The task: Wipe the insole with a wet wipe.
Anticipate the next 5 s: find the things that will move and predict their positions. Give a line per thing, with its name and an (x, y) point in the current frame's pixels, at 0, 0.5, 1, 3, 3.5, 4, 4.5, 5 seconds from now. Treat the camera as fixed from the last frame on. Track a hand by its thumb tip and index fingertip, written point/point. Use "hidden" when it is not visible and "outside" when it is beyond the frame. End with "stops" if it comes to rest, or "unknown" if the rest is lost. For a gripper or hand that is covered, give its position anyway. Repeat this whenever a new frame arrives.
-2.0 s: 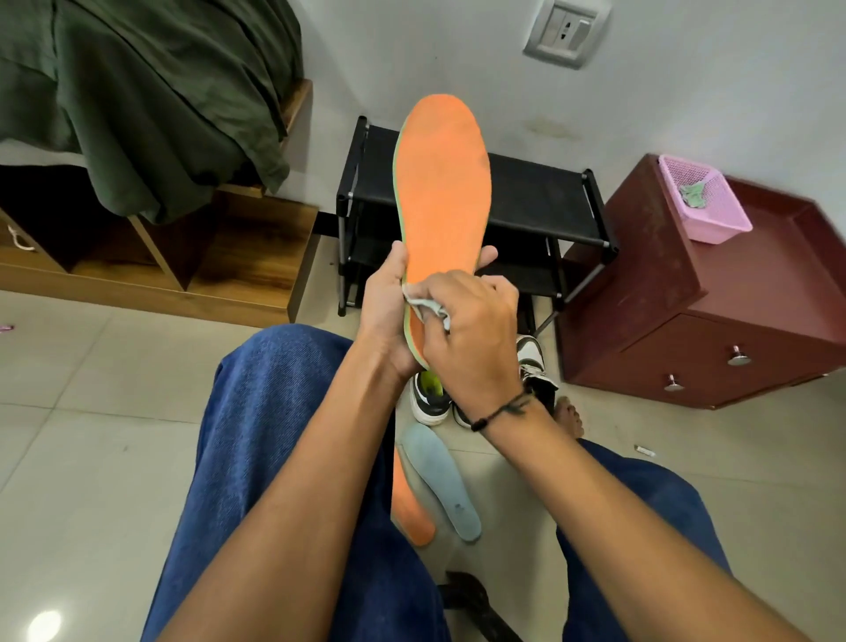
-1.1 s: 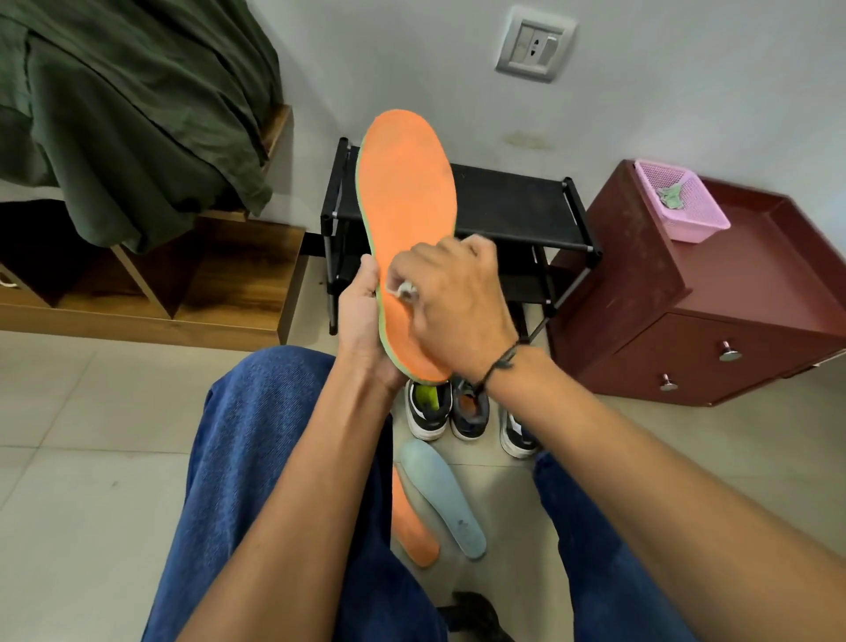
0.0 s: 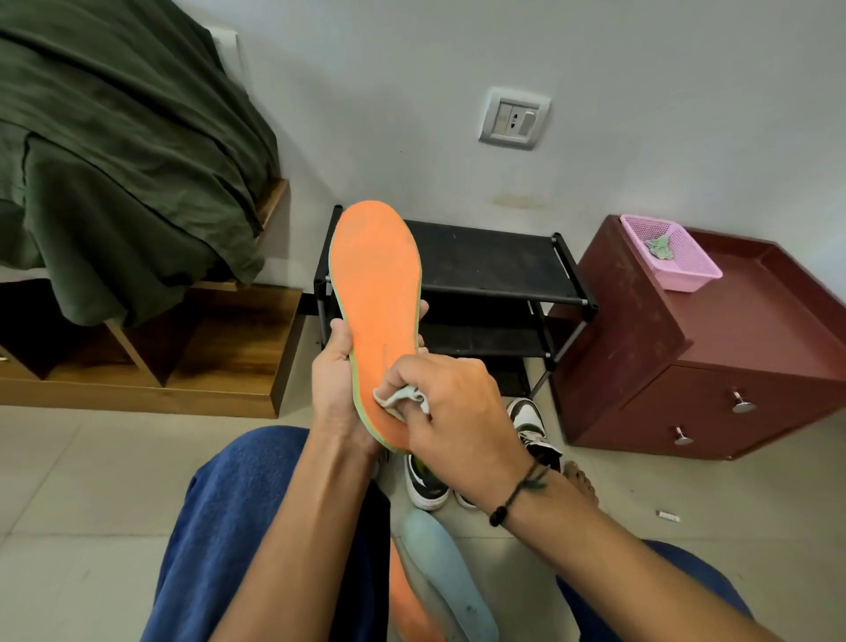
orange insole: (378, 318) (404, 293) (401, 305) (409, 293) (399, 291) (390, 288) (393, 299) (386, 285)
crumpled wet wipe: (403, 397) (413, 337) (436, 395) (441, 346) (419, 400) (446, 294) (438, 417) (426, 346)
left hand: (341, 314)/(415, 307) (370, 309)/(429, 311) (363, 305)/(427, 319) (384, 325)/(426, 339) unknown
right hand: (400, 402)/(375, 400) (419, 347)/(400, 342) (413, 398)/(404, 395) (437, 342)/(415, 334) (404, 379)/(384, 373) (445, 288)/(423, 287) (432, 410)/(400, 397) (416, 338)/(401, 342)

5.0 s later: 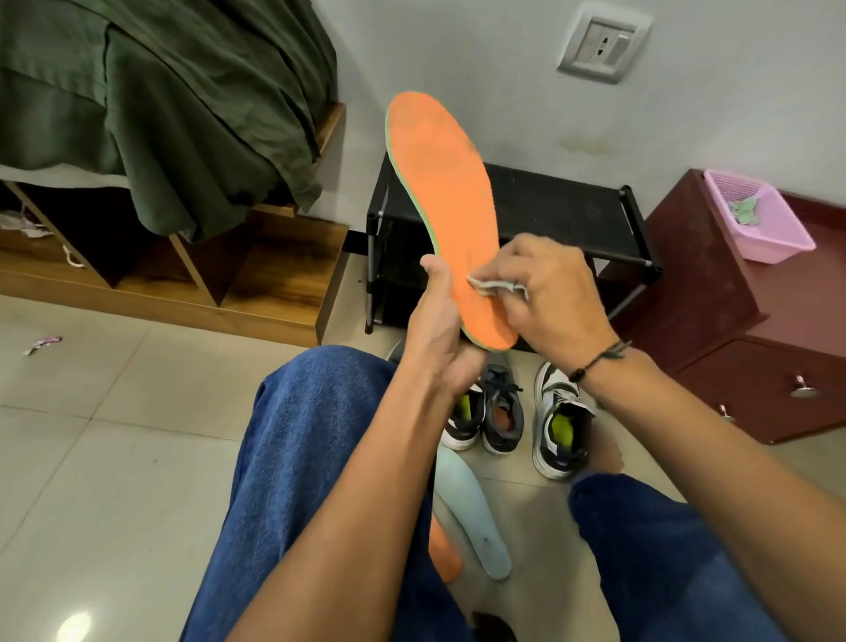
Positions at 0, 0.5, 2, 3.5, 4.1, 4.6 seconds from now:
orange insole: (457, 218) (437, 216) (475, 243) (546, 511) (555, 498) (529, 486)
crumpled wet wipe: (497, 285) (499, 321) (510, 290) (577, 530) (563, 523) (556, 528)
left hand: (426, 253)/(487, 258) (412, 246)/(483, 249) (440, 270)/(495, 272) (543, 534)/(551, 538) (547, 531)/(559, 528) (558, 546)/(561, 545)
right hand: (489, 274)/(470, 278) (484, 309)/(472, 286) (498, 292)/(481, 285) (580, 531)/(567, 525) (560, 515)/(557, 516) (560, 528)/(552, 525)

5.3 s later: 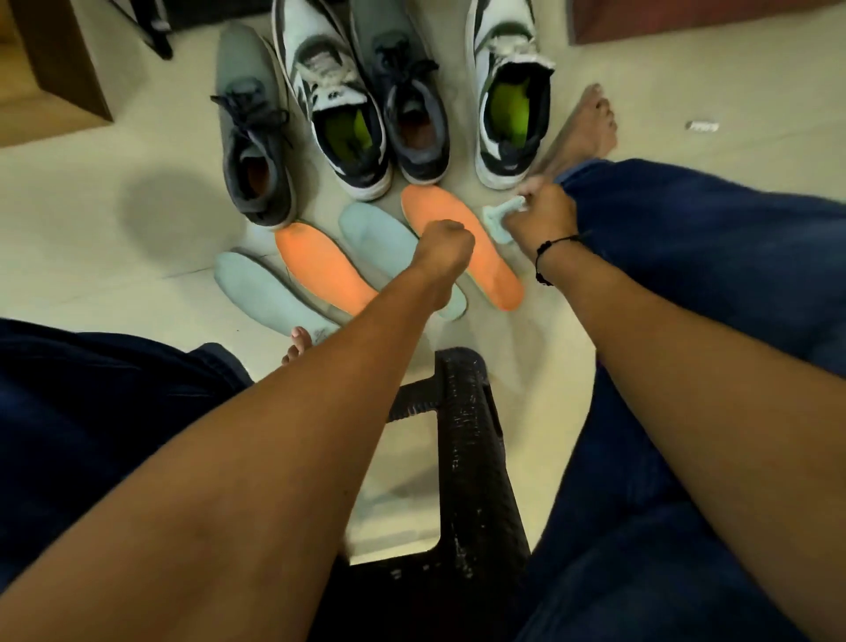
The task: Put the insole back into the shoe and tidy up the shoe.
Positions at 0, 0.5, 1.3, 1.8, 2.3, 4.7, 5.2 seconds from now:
crumpled wet wipe: (500, 217) outside hidden hidden hidden hidden hidden
light blue insole: (386, 246) (386, 246) (386, 246) (386, 246) (386, 246) (374, 253) (348, 205)
light blue insole: (268, 297) (268, 297) (268, 297) (268, 297) (268, 297) (278, 305) (226, 250)
left hand: (456, 254)/(457, 262) outside unknown
right hand: (507, 209)/(509, 200) outside unknown

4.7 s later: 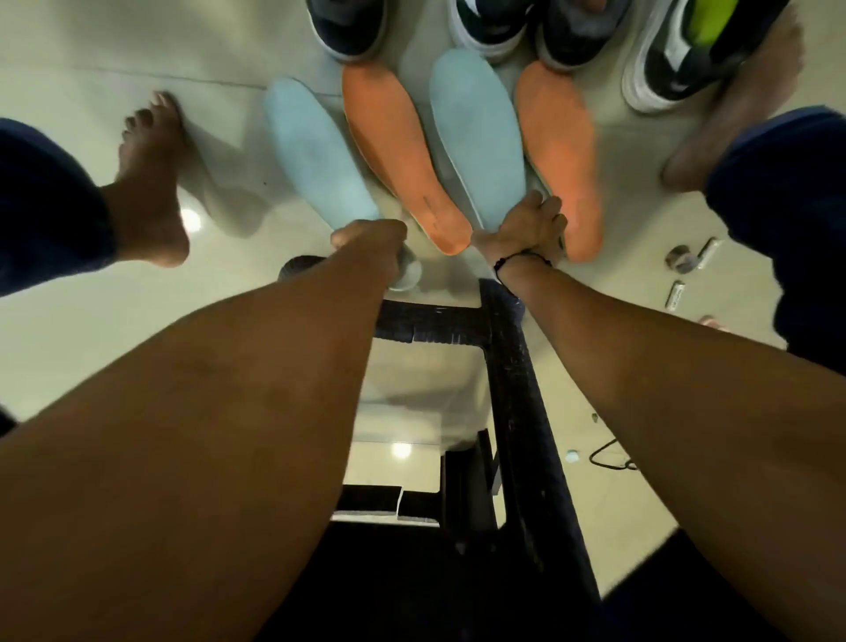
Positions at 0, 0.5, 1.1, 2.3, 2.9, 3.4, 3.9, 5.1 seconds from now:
orange insole: (560, 156) (560, 156) (560, 156) (560, 156) (560, 156) (560, 156) (560, 156) (545, 165)
orange insole: (402, 155) (402, 155) (402, 155) (402, 155) (402, 155) (402, 155) (402, 155) (381, 165)
light blue insole: (481, 146) (560, 81) outside outside outside outside outside hidden
light blue insole: (328, 169) (284, 114) outside outside outside outside outside hidden
left hand: (403, 242)/(386, 247) (419, 233)/(343, 219) outside outside outside outside outside (473, 198)/(433, 227)
right hand: (476, 236)/(526, 200) (491, 230)/(597, 178) outside outside outside outside outside (544, 227)/(606, 181)

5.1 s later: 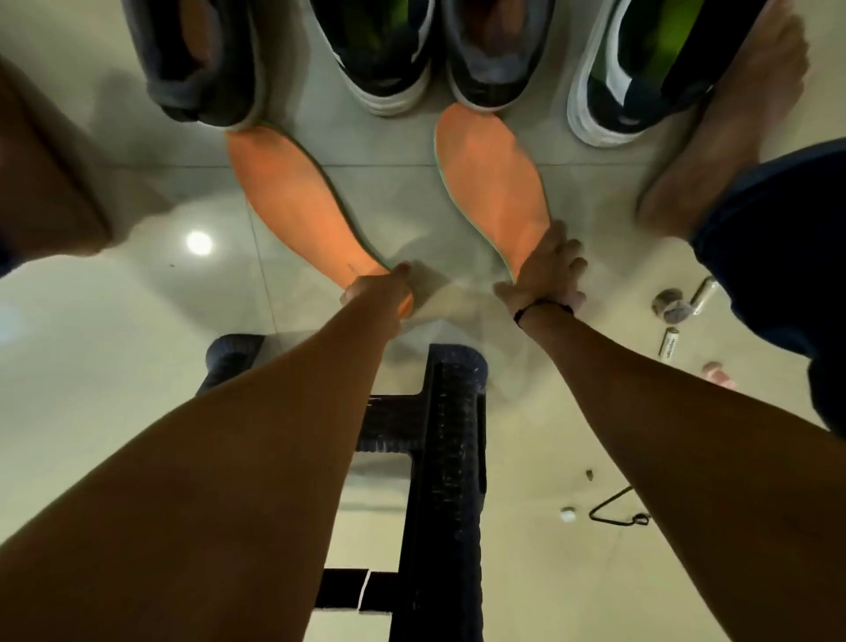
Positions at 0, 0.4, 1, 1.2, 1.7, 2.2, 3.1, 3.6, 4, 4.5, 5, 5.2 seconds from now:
orange insole: (502, 199) (488, 197) (487, 256) (498, 214) hidden hidden hidden hidden hidden hidden hidden hidden
orange insole: (311, 218) (306, 227) (245, 286) (194, 244) hidden hidden hidden hidden hidden hidden hidden hidden
white and olive sneaker: (377, 46) (377, 46) (377, 46) (377, 46) (377, 46) (377, 46) (377, 46) (377, 46) (377, 46) outside outside outside
white and olive sneaker: (648, 64) (648, 64) (648, 64) (648, 64) (648, 64) (648, 64) (648, 64) (648, 64) (648, 64) outside outside (708, 30)
left hand: (407, 257)/(372, 288) (394, 274)/(368, 297) (342, 388)/(318, 387) (299, 417)/(278, 389) unknown
right hand: (496, 284)/(566, 224) (494, 295)/(547, 243) (421, 371)/(500, 338) (407, 384)/(513, 326) unknown

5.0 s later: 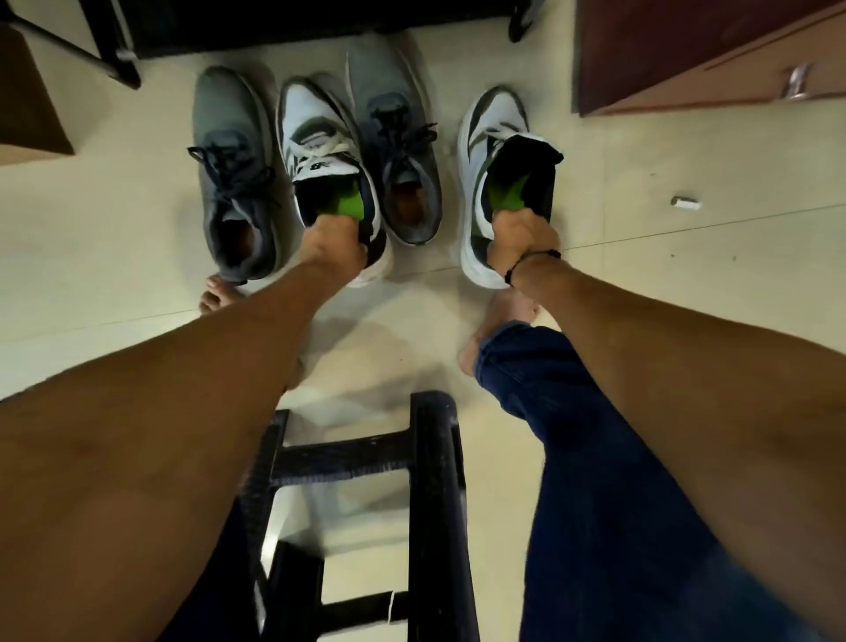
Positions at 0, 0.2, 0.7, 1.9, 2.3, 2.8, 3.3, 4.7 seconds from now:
white and olive sneaker: (328, 172) (338, 229) (76, 325) hidden outside outside outside hidden
white and olive sneaker: (502, 179) (499, 232) (657, 374) hidden outside hidden hidden hidden
gray sneaker: (234, 175) (234, 175) (234, 175) (234, 175) (234, 175) (234, 175) (234, 175) (261, 168)
left hand: (357, 239)/(343, 233) (356, 260)/(340, 255) unknown
right hand: (502, 236)/(500, 225) (494, 265)/(495, 252) unknown

